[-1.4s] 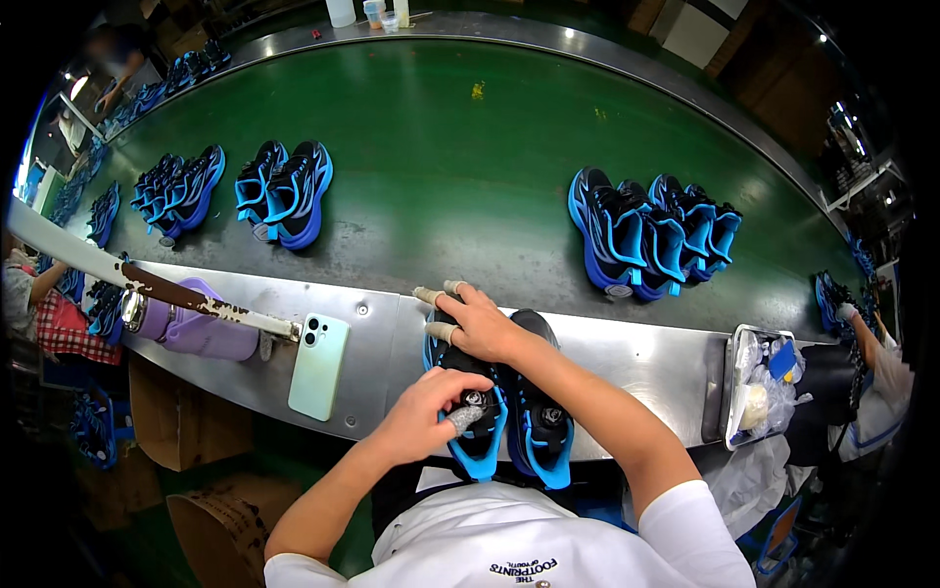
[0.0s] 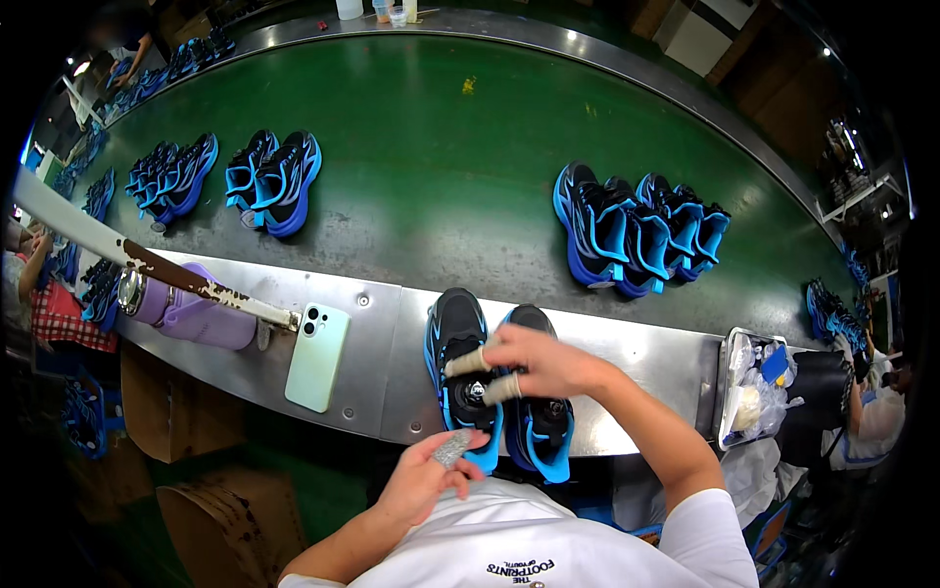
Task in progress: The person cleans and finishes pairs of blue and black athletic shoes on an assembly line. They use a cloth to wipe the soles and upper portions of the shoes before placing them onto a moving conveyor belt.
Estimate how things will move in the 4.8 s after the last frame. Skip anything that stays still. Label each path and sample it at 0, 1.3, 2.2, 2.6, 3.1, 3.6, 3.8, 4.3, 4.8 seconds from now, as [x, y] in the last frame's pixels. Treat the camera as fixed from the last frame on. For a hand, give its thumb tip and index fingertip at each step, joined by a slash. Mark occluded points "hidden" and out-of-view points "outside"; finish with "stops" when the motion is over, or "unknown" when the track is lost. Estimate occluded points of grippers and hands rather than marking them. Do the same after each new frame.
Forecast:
black and blue athletic shoe (left foot): [464, 382] [471, 383] [485, 386] [496, 388] [503, 388] [501, 378] [477, 339] [467, 356] [477, 353]
black and blue athletic shoe (right foot): [536, 400] [536, 400] [536, 400] [536, 400] [536, 400] [545, 393] [528, 368] [531, 376] [543, 370]
left hand: [456, 447]/[473, 442] [464, 415]/[479, 412] [486, 410]/[467, 394] [470, 428]/[469, 409] [495, 439]/[507, 432] [542, 455]/[528, 444] [509, 429]/[494, 425] [506, 441]/[492, 442] [519, 430]/[495, 434]
right hand: [487, 390]/[461, 367] [475, 346]/[459, 332] [496, 421]/[485, 370] [514, 410]/[490, 371] [505, 409]/[497, 384] [593, 386]/[583, 375] [597, 372]/[585, 350] [532, 411]/[522, 381] [537, 401]/[541, 368]

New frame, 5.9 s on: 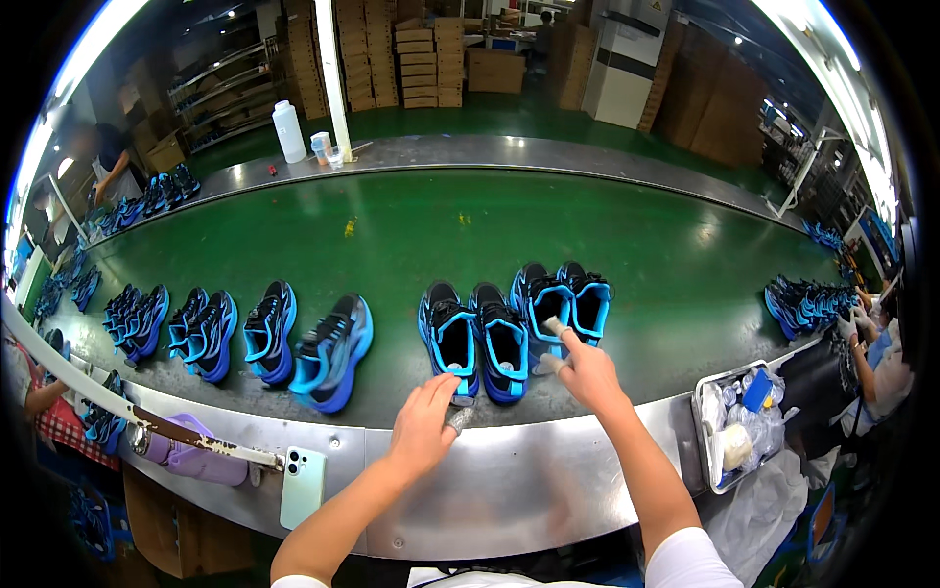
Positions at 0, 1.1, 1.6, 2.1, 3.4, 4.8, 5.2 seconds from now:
black and blue athletic shoe (left foot): [449, 341] [437, 385] [433, 490] [441, 492] stops
black and blue athletic shoe (right foot): [501, 344] [488, 401] [483, 501] [496, 501] [515, 508] [522, 501] [525, 500]
left hand: [456, 421]/[462, 384] [450, 418]/[451, 404] [442, 528]/[411, 486] [449, 522]/[465, 510] [514, 530]/[528, 515] [529, 534]/[542, 527] [531, 534]/[544, 526]
right hand: [542, 364]/[551, 334] [503, 440]/[489, 414] [512, 525]/[505, 484] [526, 518]/[491, 511] [529, 531]/[495, 509] [534, 517]/[521, 501] [538, 508]/[519, 497]

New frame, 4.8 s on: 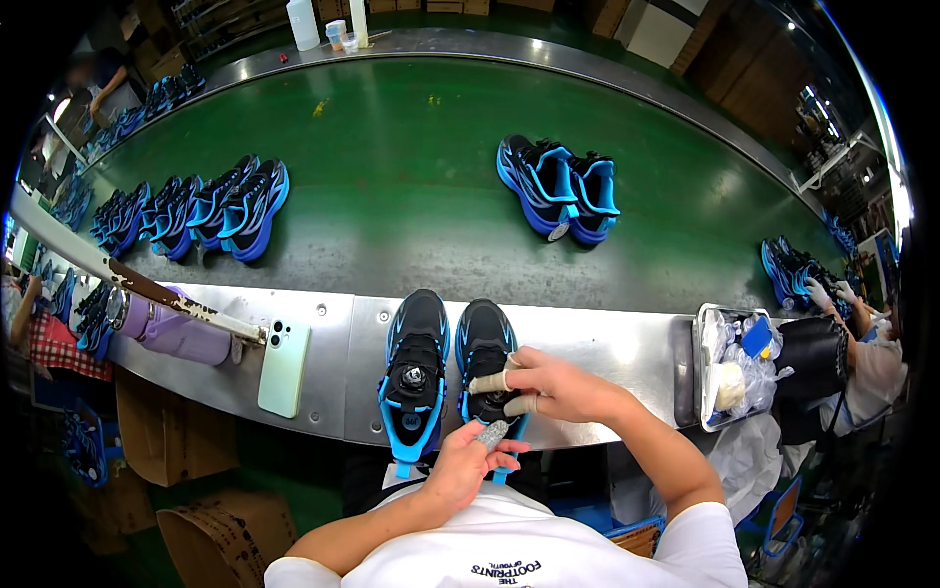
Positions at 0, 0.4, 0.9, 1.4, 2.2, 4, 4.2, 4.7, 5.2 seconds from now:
black and blue athletic shoe (left foot): [414, 379] [414, 379] [414, 379] [414, 379] [414, 379] [414, 379] [414, 379] [414, 379] [433, 389]
left hand: [497, 433]/[512, 428] [499, 434]/[514, 427] [499, 435]/[514, 424] [500, 436]/[515, 424] [500, 435]/[514, 428] [495, 442]/[490, 430] [493, 439]/[503, 431] [502, 447]/[515, 443] [426, 408]/[453, 380]
right hand: [503, 411]/[491, 390] [509, 402]/[489, 385] [506, 412]/[492, 387] [506, 418]/[491, 391] [502, 411]/[495, 384] [524, 416]/[510, 378] [515, 413]/[499, 383] [510, 412]/[498, 382] [406, 328]/[403, 297]

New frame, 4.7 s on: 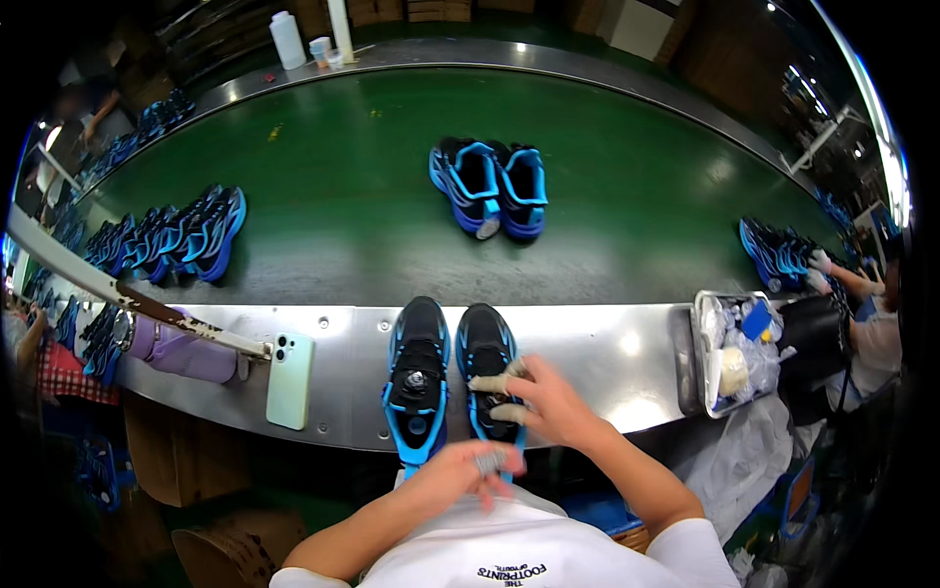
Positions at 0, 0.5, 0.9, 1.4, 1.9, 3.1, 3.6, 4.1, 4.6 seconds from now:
black and blue athletic shoe (left foot): [417, 382] [427, 395] [426, 396] [423, 385] [424, 392] stops
left hand: [494, 450]/[509, 446] [418, 414]/[442, 386] [436, 417]/[444, 391] [424, 441]/[438, 423] [401, 414]/[406, 403] [436, 414]/[441, 378] [439, 415]/[441, 378] [441, 419]/[444, 383] [432, 419]/[440, 381]
right hand: [500, 415]/[487, 385] [397, 336]/[393, 306] [397, 337]/[393, 309] [361, 363]/[349, 339] [401, 298]/[396, 285] [399, 334]/[395, 317] stops

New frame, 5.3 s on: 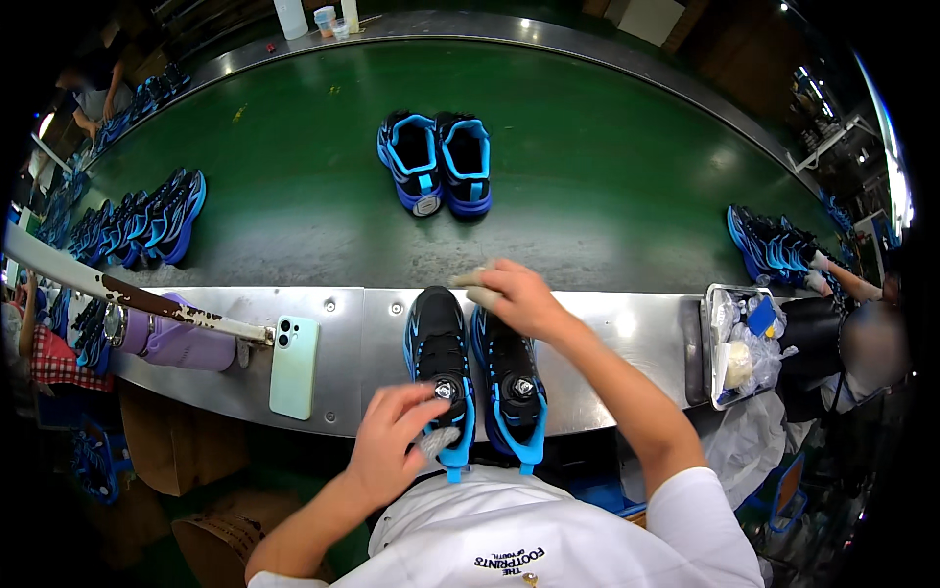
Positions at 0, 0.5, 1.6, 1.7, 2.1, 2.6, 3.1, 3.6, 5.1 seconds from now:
black and blue athletic shoe (left foot): [441, 378] [441, 375] [448, 388] [453, 388] [456, 378] [460, 374] [435, 385] [450, 379] [508, 164]
black and blue athletic shoe (right foot): [511, 382] [507, 376] [510, 377] [510, 377] [510, 377] [510, 377] [510, 377] [511, 374] [574, 176]
black and blue athletic shoe (left foot): [410, 163] [410, 163] [410, 163] [410, 163] [410, 163] [410, 163] [410, 163] [410, 163] [434, 377]
black and blue athletic shoe (right foot): [464, 165] [464, 165] [464, 165] [464, 165] [464, 165] [464, 165] [464, 165] [464, 165] [508, 368]
left hand: [449, 442]/[455, 403] [475, 474]/[513, 427] [413, 405]/[426, 398] [418, 401]/[425, 392] [444, 406]/[431, 391] [440, 407]/[435, 387] [443, 438]/[455, 428] [463, 427]/[431, 377] [431, 392]/[447, 355]
right hand: [469, 306]/[457, 286] [517, 401]/[506, 378] [455, 402]/[441, 372] [466, 393]/[449, 342] [462, 416]/[436, 354] [471, 409]/[440, 356] [450, 406]/[440, 380] [552, 365]/[544, 346] [500, 373]/[485, 330]

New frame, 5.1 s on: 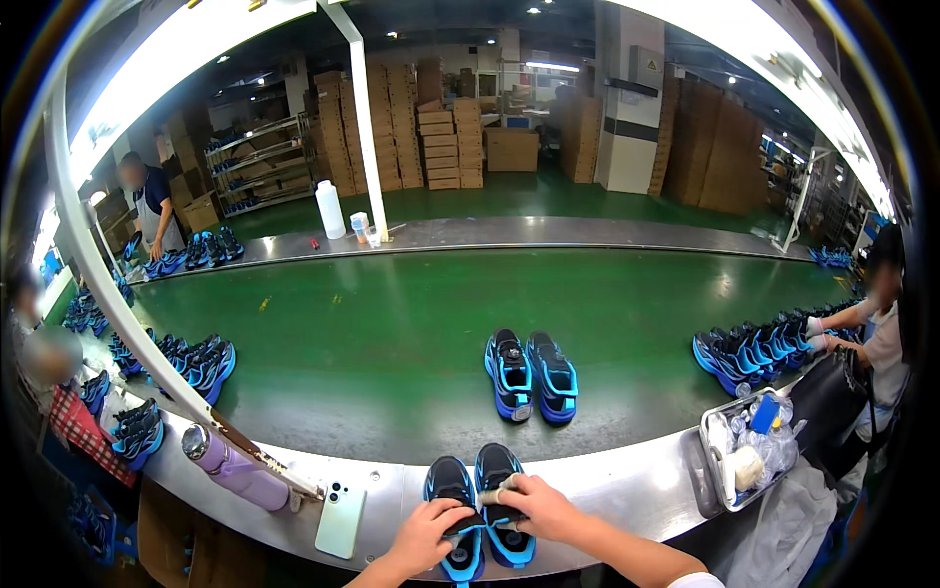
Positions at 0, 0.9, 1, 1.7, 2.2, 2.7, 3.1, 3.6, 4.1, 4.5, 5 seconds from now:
left hand: [454, 539]/[466, 510] [466, 546]/[476, 528] [463, 546]/[477, 527] [514, 563]/[524, 549] [519, 543]/[527, 529] [520, 540]/[529, 528] [523, 540]/[532, 528] [522, 547]/[532, 529] [470, 535]/[464, 510] [466, 538]/[468, 509] [468, 543]/[475, 512]
right hand: [511, 522]/[495, 490] [526, 525]/[498, 509] [524, 528]/[498, 515] [519, 516]/[499, 506] [520, 521]/[503, 501] [516, 520]/[499, 501] [518, 517]/[506, 501] [515, 521]/[505, 505] [464, 481]/[453, 455] [432, 491]/[423, 470] [433, 490]/[424, 469]

